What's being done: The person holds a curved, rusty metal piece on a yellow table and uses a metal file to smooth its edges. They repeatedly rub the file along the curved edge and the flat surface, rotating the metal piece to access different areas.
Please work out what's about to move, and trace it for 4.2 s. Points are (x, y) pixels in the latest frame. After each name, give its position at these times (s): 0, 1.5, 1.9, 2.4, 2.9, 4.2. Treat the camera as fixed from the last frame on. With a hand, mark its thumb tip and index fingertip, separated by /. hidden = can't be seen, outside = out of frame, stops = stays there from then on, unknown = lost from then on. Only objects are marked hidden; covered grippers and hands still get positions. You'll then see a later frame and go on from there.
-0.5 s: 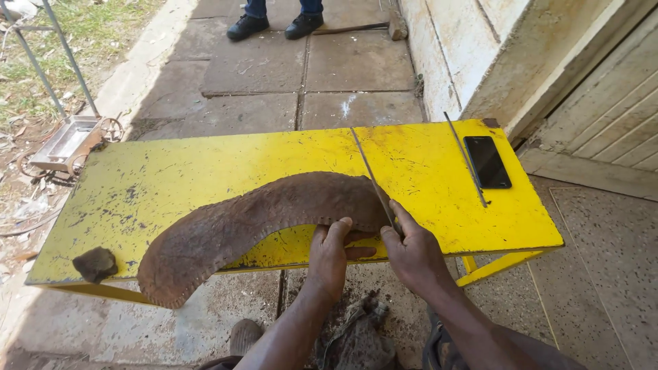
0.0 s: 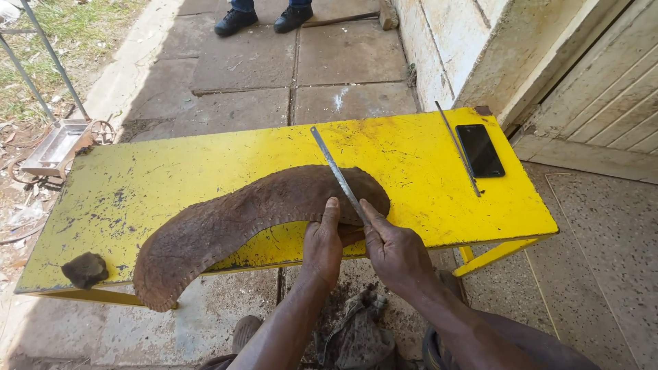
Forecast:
curved rusty metal piece: (252, 208) (251, 217) (250, 223) (254, 215) (260, 214) (273, 198)
long metal file: (342, 182) (373, 194) (365, 197) (374, 200) (376, 196) (368, 156)
left hand: (330, 209)/(343, 222) (331, 210)/(349, 219) (333, 211)/(350, 221) (336, 203)/(355, 216) (333, 210)/(355, 234) (356, 190)/(353, 250)
right hand: (375, 230)/(363, 203) (375, 226)/(379, 198) (365, 244)/(372, 210) (368, 252)/(377, 216) (366, 250)/(379, 212) (373, 191)/(374, 165)

